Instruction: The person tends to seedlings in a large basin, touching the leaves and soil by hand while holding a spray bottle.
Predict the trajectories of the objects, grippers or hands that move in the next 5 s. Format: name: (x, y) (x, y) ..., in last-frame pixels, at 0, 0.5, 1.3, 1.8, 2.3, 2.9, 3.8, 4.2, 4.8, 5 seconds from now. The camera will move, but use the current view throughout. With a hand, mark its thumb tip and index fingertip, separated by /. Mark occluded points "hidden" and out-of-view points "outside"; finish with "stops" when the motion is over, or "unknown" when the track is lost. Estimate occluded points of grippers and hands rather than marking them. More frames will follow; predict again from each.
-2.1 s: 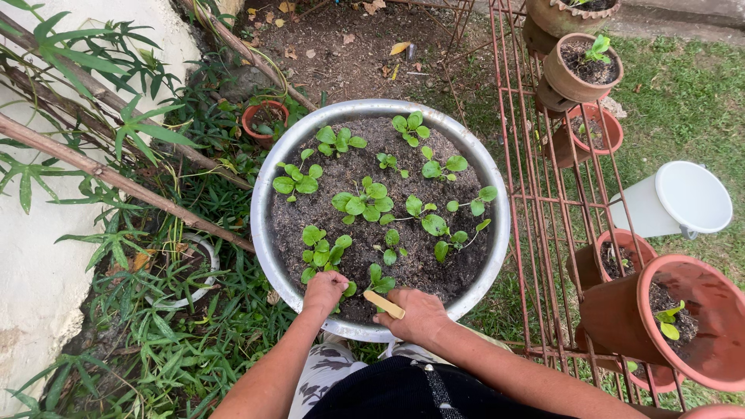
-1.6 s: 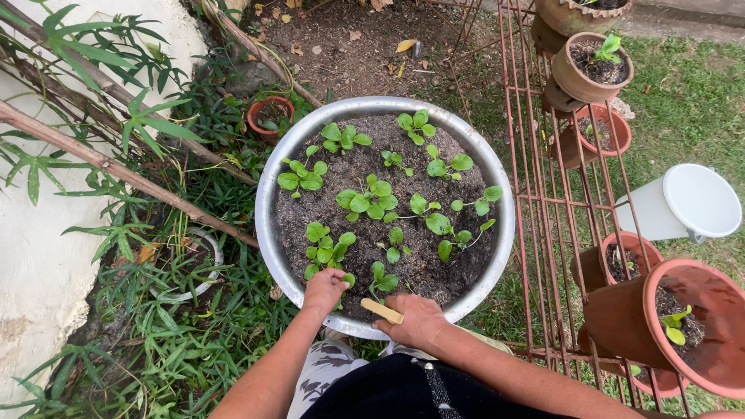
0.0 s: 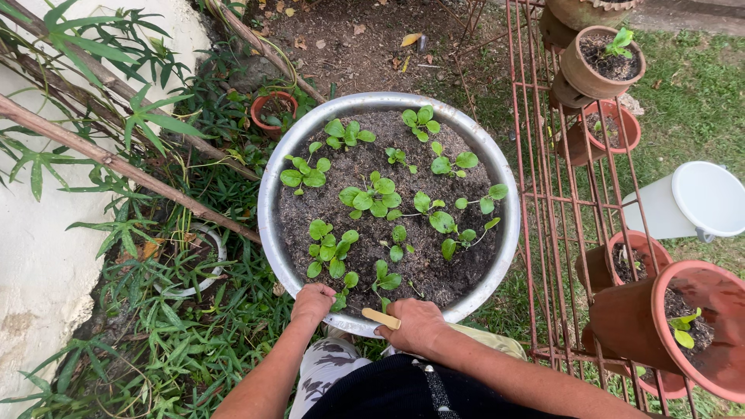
clear spray bottle with yellow nozzle: (383, 319) (388, 310) (387, 284) (385, 276) (385, 280) (383, 285) (420, 260) (420, 238) (427, 240) (433, 242)
left hand: (333, 300)/(333, 295) (350, 286)/(345, 274) (329, 249)/(326, 252) (328, 257)/(326, 261) (339, 253)/(326, 258) (339, 269)/(331, 269) (351, 212)/(343, 202) (363, 197)/(343, 198) (366, 200)/(359, 202) (384, 204)/(381, 211)
right hand: (378, 332)/(392, 328) (380, 323)/(395, 317) (375, 293)/(387, 291) (372, 287)/(388, 289) (374, 289)/(387, 289) (371, 296)/(385, 295) (403, 264)/(417, 269) (405, 241)/(415, 246) (411, 242)/(423, 247) (415, 244)/(430, 251)

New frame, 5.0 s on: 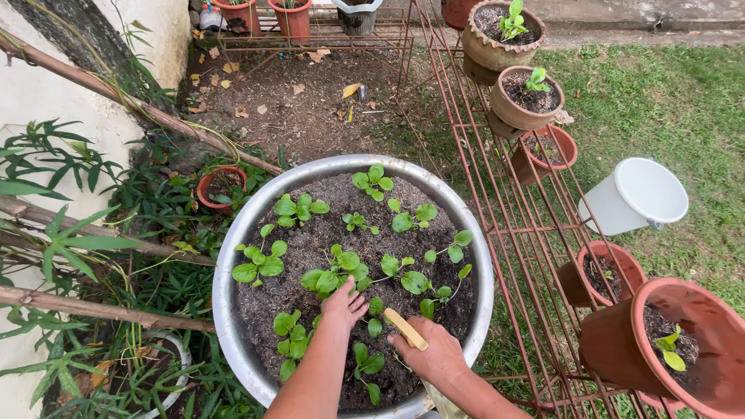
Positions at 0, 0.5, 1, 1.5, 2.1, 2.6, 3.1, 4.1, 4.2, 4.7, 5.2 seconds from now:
clear spray bottle with yellow nozzle: (409, 331) (415, 325) (413, 321) (415, 321) (420, 321) (409, 316) (408, 315) (406, 323) (408, 327) (426, 368) (428, 366)
left hand: (352, 279)/(351, 285) (352, 282)/(355, 282) (357, 275)/(362, 274) (357, 279)/(361, 278) (356, 278)/(360, 277) (337, 267)/(334, 259) (349, 260)/(350, 255) (361, 263)/(350, 264) (365, 256)/(353, 254) (376, 317)/(377, 299) (386, 313)/(377, 304)
right hand: (390, 340)/(408, 340) (397, 331)/(411, 335) (396, 326)/(409, 327) (398, 326)/(411, 328) (400, 325)/(416, 331) (390, 320)/(404, 323) (387, 320)/(402, 326) (384, 327)/(397, 329) (386, 330)/(400, 331) (410, 377)/(428, 385) (412, 373)/(429, 378)

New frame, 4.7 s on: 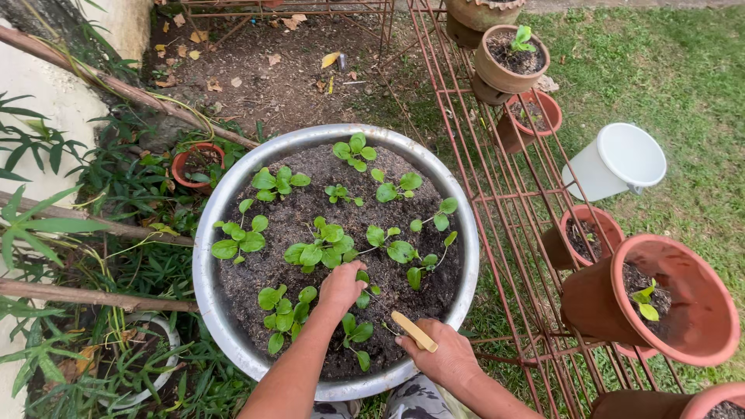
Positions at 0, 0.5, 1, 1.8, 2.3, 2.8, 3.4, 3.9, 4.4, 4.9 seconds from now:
clear spray bottle with yellow nozzle: (416, 333) (417, 331) (420, 329) (432, 278) (434, 276) (465, 293) (463, 287) (471, 300) (492, 321) (500, 321)
left hand: (364, 287)/(364, 270) (374, 283)/(364, 275) (362, 288)/(365, 274) (376, 236)/(371, 225) (376, 233)/(370, 226) (395, 250)/(385, 257) (406, 252)/(403, 253) (411, 255)/(408, 255) (421, 283)/(431, 268) (421, 283)/(426, 264)
right hand: (399, 343)/(417, 349) (401, 338)/(418, 342) (402, 334)/(420, 338) (417, 281)/(428, 288) (417, 279)/(430, 287) (447, 294)/(460, 303) (445, 289)/(458, 297) (452, 302)/(463, 309) (475, 321)/(485, 332) (482, 318)/(490, 321)

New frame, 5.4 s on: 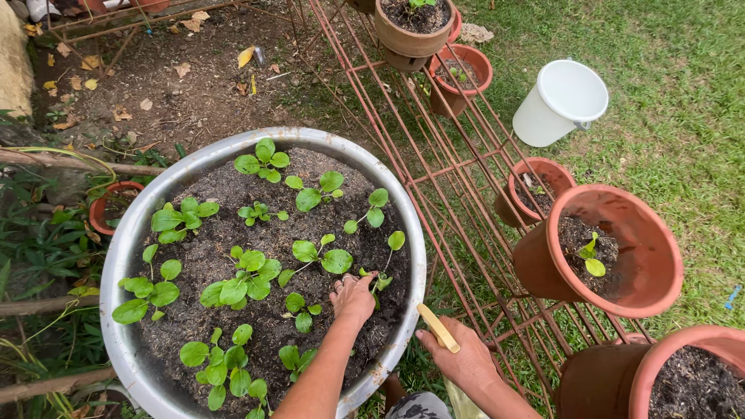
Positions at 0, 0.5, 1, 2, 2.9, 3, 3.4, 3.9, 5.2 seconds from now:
clear spray bottle with yellow nozzle: (440, 329) (433, 327) (430, 318) (441, 319) (440, 307) (437, 308) (443, 304) (441, 305) (440, 336)
left hand: (360, 299)/(373, 274) (358, 308)/(352, 274) (363, 288)/(374, 258) (385, 272)/(382, 269) (394, 261)/(390, 262) (394, 261)/(390, 262) (399, 262)/(390, 252) (395, 256)/(389, 247) (354, 291)/(363, 276)
right hand: (420, 335)/(434, 339) (417, 334)/(433, 339) (412, 328)/(426, 328) (425, 324)/(437, 329) (425, 314)/(437, 319) (422, 314)/(435, 320) (425, 307)/(438, 315) (424, 310)/(435, 312) (420, 344)/(433, 343)

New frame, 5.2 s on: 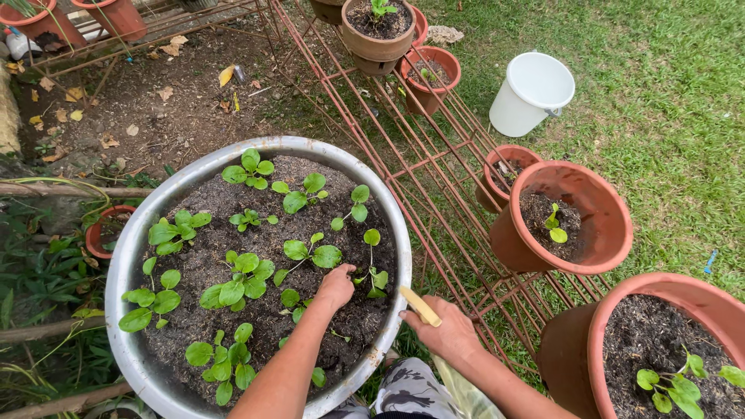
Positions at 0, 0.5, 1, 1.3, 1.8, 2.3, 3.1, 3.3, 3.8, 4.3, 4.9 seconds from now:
clear spray bottle with yellow nozzle: (423, 308) (431, 304) (411, 328) (403, 328) (373, 326) (349, 329) (306, 276) (317, 270) (337, 269) (348, 274) (357, 287)
left hand: (345, 282)/(353, 268) (324, 289)/(328, 280) (273, 298)/(280, 286) (251, 310)/(254, 297) (222, 309)/(229, 297) (234, 315)/(240, 303) (267, 243)/(266, 230) (272, 245)/(269, 239) (191, 329)/(194, 319) (163, 337)/(169, 324) (175, 332)/(181, 321)
right hand: (404, 316)/(417, 316) (411, 314)/(426, 309) (393, 342)/(407, 332) (384, 344)/(398, 334) (352, 338)/(369, 336) (328, 342)/(334, 327) (286, 287)/(303, 284) (299, 281)/(310, 274) (319, 279)/(334, 264) (327, 288)/(342, 277) (335, 302)/(351, 292)

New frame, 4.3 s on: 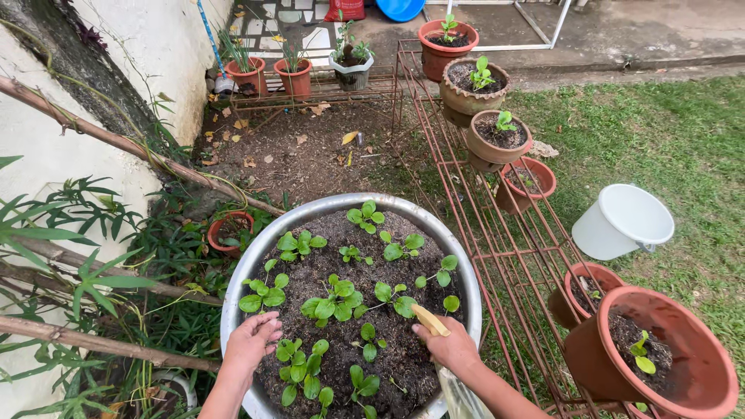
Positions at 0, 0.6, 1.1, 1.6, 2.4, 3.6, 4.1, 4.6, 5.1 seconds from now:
clear spray bottle with yellow nozzle: (433, 322) (441, 336) (404, 337) (373, 321) (315, 346) (327, 277) (329, 267) (348, 269) (349, 268)
left hand: (273, 324)/(277, 316) (284, 323)/(287, 316) (355, 297)/(354, 296) (338, 281)/(337, 274) (256, 305)/(245, 308) (289, 246)/(277, 242) (293, 244)/(286, 239) (319, 246)/(324, 236) (319, 247)/(318, 243)
right hand: (415, 328)/(425, 324) (421, 342)/(432, 339) (386, 349)/(399, 348) (358, 332)/(369, 327) (297, 354)/(313, 351) (309, 279)/(323, 280) (312, 272)/(325, 273) (332, 272)/(347, 270) (332, 271)/(345, 269)

